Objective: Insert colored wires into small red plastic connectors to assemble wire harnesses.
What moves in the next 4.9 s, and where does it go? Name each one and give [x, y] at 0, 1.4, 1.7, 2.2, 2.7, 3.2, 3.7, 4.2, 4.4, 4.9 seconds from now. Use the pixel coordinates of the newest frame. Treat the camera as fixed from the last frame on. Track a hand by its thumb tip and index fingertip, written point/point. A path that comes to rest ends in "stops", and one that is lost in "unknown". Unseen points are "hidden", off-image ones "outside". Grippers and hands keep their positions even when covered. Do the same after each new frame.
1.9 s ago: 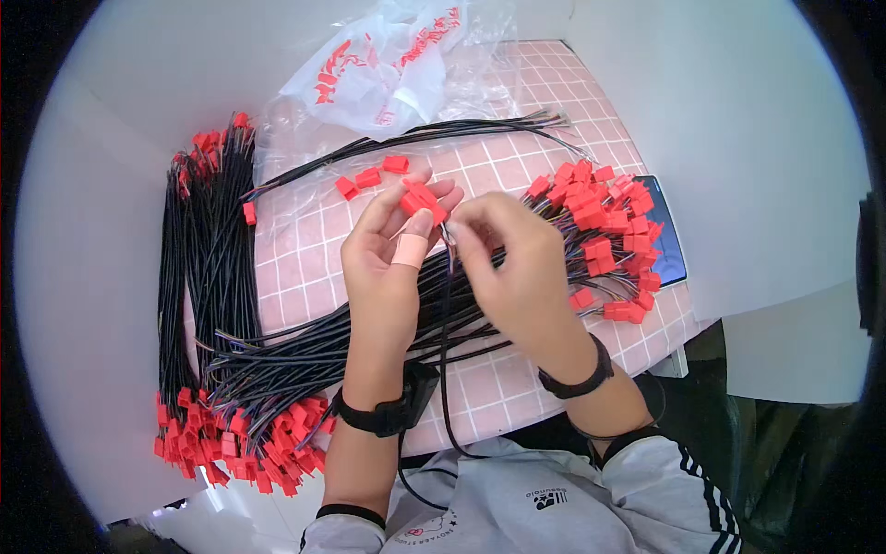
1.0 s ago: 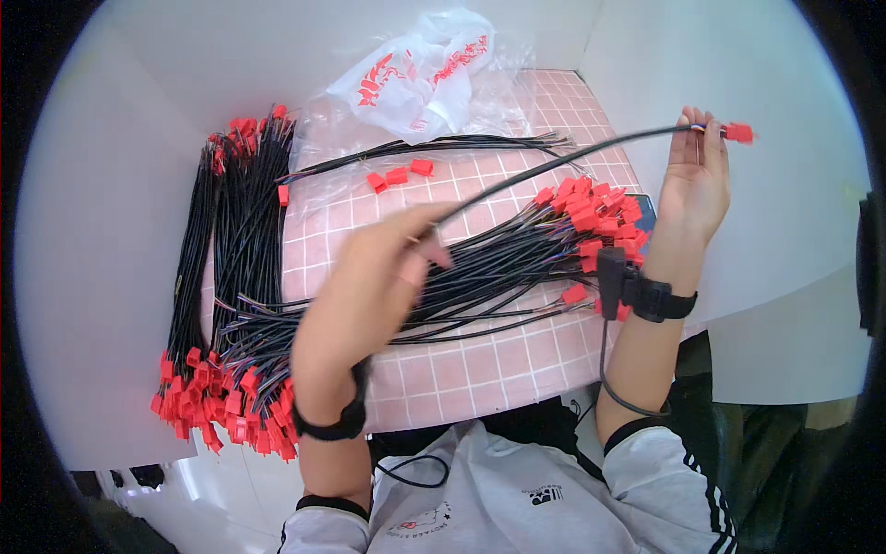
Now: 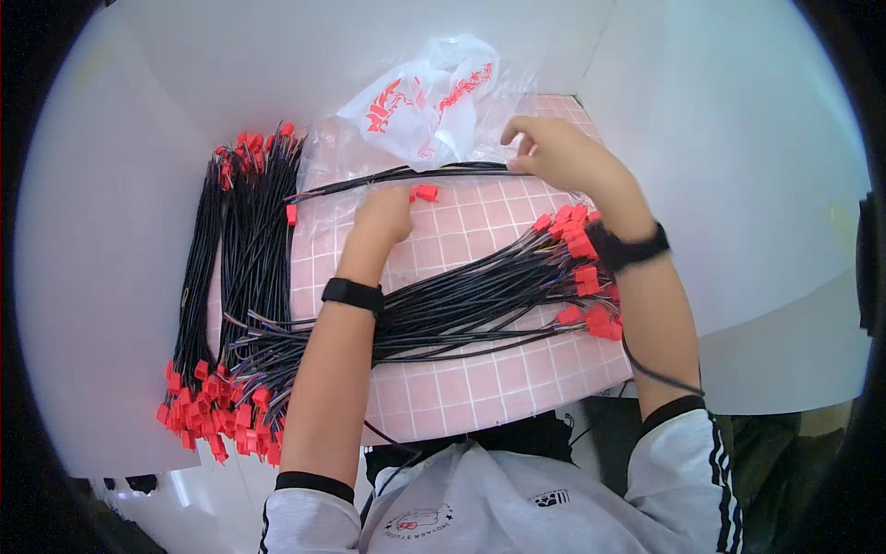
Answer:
black cable with colored wire ends: hidden [774, 225] [703, 282] [486, 387] [467, 389] [482, 373] [481, 367] [475, 364] [469, 362] [479, 365]
small red plastic connector: [413, 195] [374, 191] [446, 229] [454, 229] [501, 274] [495, 260] [478, 244] [472, 241] [483, 253] [488, 258]
left hand: [402, 213]/[403, 198] [379, 203]/[367, 189] [450, 245]/[443, 230] [448, 235]/[456, 222] [496, 290]/[502, 265] [489, 275]/[497, 252] [474, 262]/[478, 239] [466, 260]/[468, 233] [479, 273]/[481, 244] [482, 276]/[483, 248]
right hand: [516, 167]/[513, 143] [722, 53]/[728, 52] [579, 243]/[568, 238] [493, 322]/[486, 307] [490, 225]/[461, 236] [507, 205]/[488, 203] [496, 221]/[473, 220] [495, 223]/[491, 212] [492, 229]/[483, 227] [503, 222]/[490, 216]

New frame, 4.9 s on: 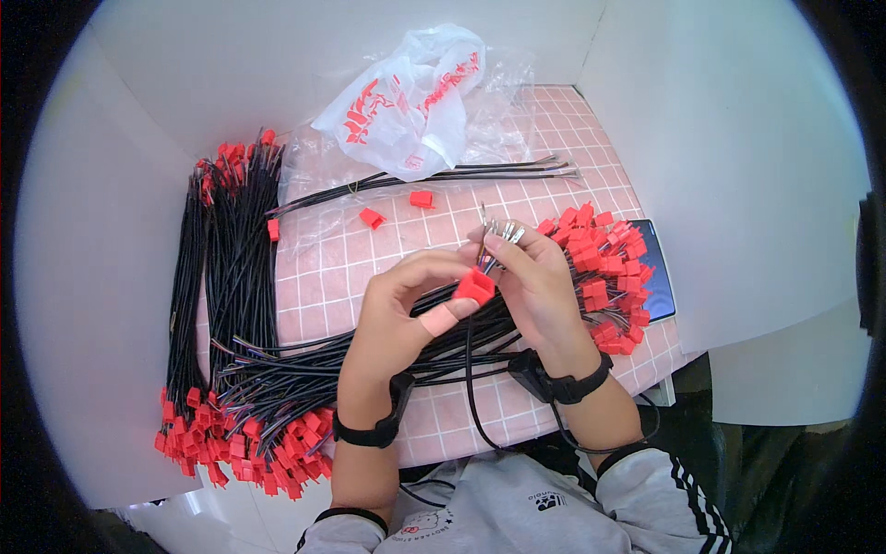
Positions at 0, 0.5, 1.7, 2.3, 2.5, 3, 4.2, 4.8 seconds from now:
black cable with colored wire ends: [471, 402] [484, 410] [490, 415] [489, 415] [493, 414] [497, 416] [513, 417] [515, 413]
small red plastic connector: [475, 287] [428, 253] [418, 272] [424, 257] [430, 255] [428, 255] [425, 261] hidden
left hand: [471, 303]/[470, 271] [422, 261]/[425, 233] [411, 258]/[421, 227] [410, 247]/[428, 248] [412, 247]/[426, 240] [410, 248]/[419, 239] [405, 246]/[416, 239] [430, 278]/[428, 306]
right hand: [493, 239]/[478, 231] [481, 261]/[477, 262] [475, 270]/[476, 274] [469, 281]/[472, 290] [458, 290]/[468, 301] [462, 284]/[472, 295] [463, 301]/[463, 276] [465, 301]/[464, 279]

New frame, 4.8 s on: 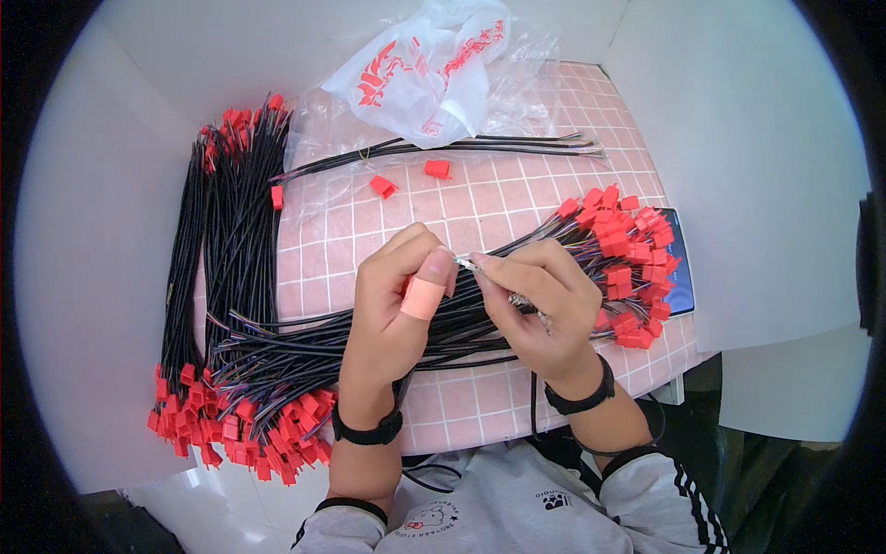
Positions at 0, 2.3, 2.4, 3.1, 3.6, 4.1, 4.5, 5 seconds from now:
left hand: [447, 254]/[442, 286] [459, 256]/[465, 221] [460, 257]/[465, 220] [460, 264]/[464, 227] [459, 264]/[460, 233] [459, 266]/[463, 229] [457, 264]/[464, 229] [461, 263]/[462, 222]

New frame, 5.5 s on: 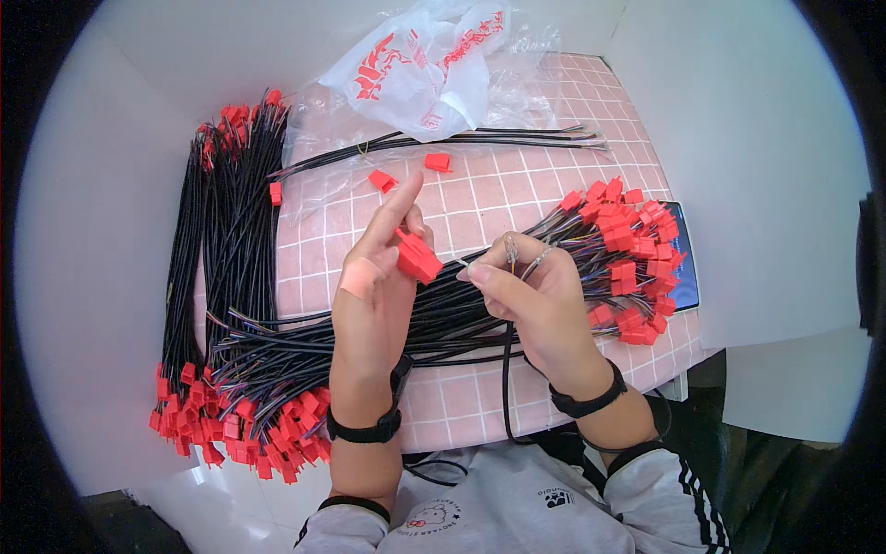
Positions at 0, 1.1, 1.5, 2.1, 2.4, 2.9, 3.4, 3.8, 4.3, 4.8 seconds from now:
small red plastic connector: [418, 258] [445, 233] [450, 237] [454, 245] [447, 243] stops
left hand: [386, 231]/[421, 177] [448, 245]/[444, 195] [455, 252]/[452, 196] [462, 257]/[459, 220] [456, 255]/[451, 223] [460, 258]/[453, 225] [455, 261]/[448, 226] [458, 264]/[453, 228] [460, 261]/[454, 224] [453, 257]/[441, 222]
right hand: [474, 270]/[476, 279] [484, 258]/[489, 276] [493, 252]/[489, 272] [486, 254]/[483, 268] [485, 255]/[485, 256] [489, 258]/[490, 258] [487, 264]/[496, 254] [486, 267]/[496, 254] stops

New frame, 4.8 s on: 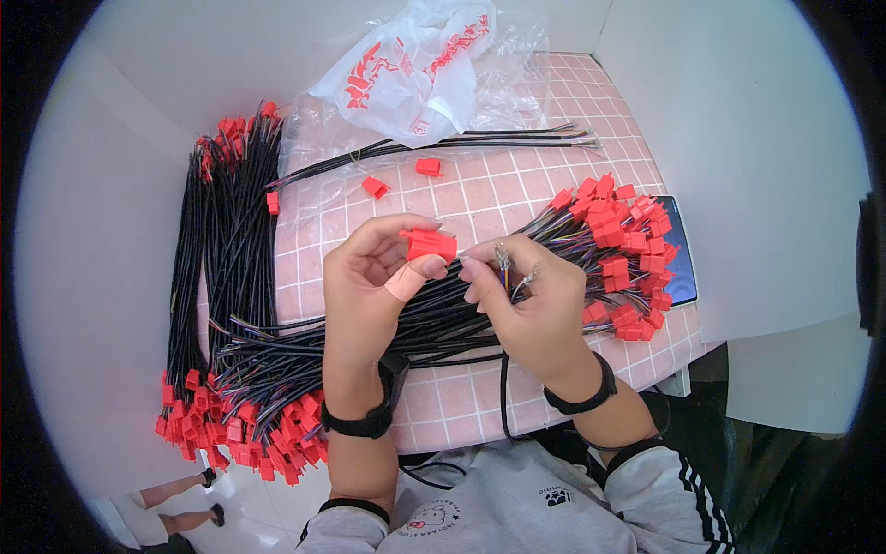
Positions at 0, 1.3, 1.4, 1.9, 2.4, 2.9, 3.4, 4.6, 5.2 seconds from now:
black cable with colored wire ends: [504, 407] [499, 406] [499, 406] [492, 400] stops
small red plastic connector: [432, 245] [430, 249] [433, 250] [402, 232] [406, 228] [416, 232] [426, 234] hidden [436, 236]
left hand: [439, 259]/[428, 224] [437, 266]/[431, 229] [442, 269]/[435, 231] [410, 246]/[402, 208] [396, 231]/[408, 198] [412, 238]/[420, 201] [420, 240]/[426, 198] unknown
right hand: [470, 270]/[477, 257] [471, 272]/[474, 256] [471, 272]/[474, 256] [474, 264]/[465, 254] [496, 238]/[482, 225] [496, 243]/[508, 232] [489, 252]/[512, 237] [482, 254]/[517, 246] [473, 263]/[512, 252]

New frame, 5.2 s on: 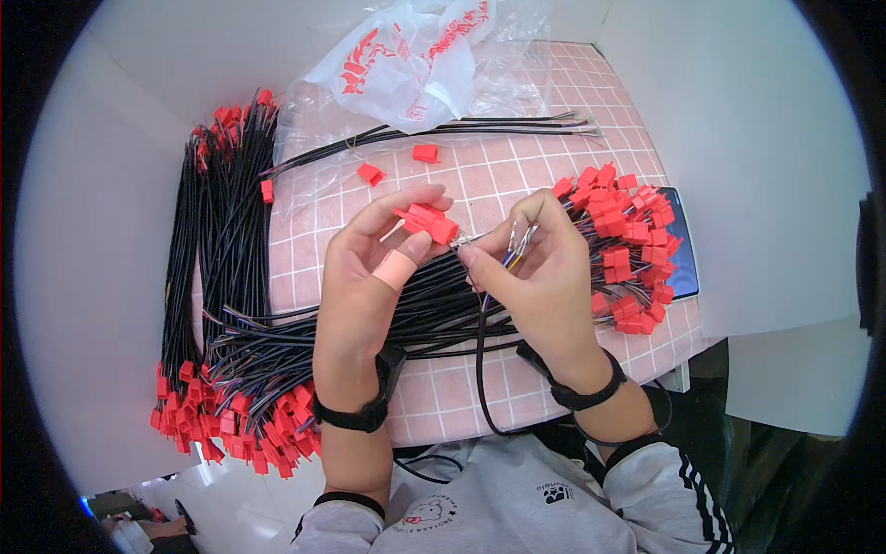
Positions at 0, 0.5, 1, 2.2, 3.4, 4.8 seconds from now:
black cable with colored wire ends: [480, 395] [489, 395] [492, 393] [486, 391] [461, 392] [482, 396]
small red plastic connector: [431, 223] [436, 226] [438, 225] [432, 224] [419, 224] [432, 245]
left hand: [426, 235]/[431, 191] [439, 245]/[441, 196] [439, 241]/[443, 194] [432, 237]/[435, 190] [415, 236]/[422, 188] [434, 259]/[449, 207]
right hand: [468, 251]/[509, 240] [472, 246]/[517, 235] [479, 239]/[522, 234] [472, 248]/[513, 237] [467, 277]/[498, 255] [461, 267]/[489, 256]

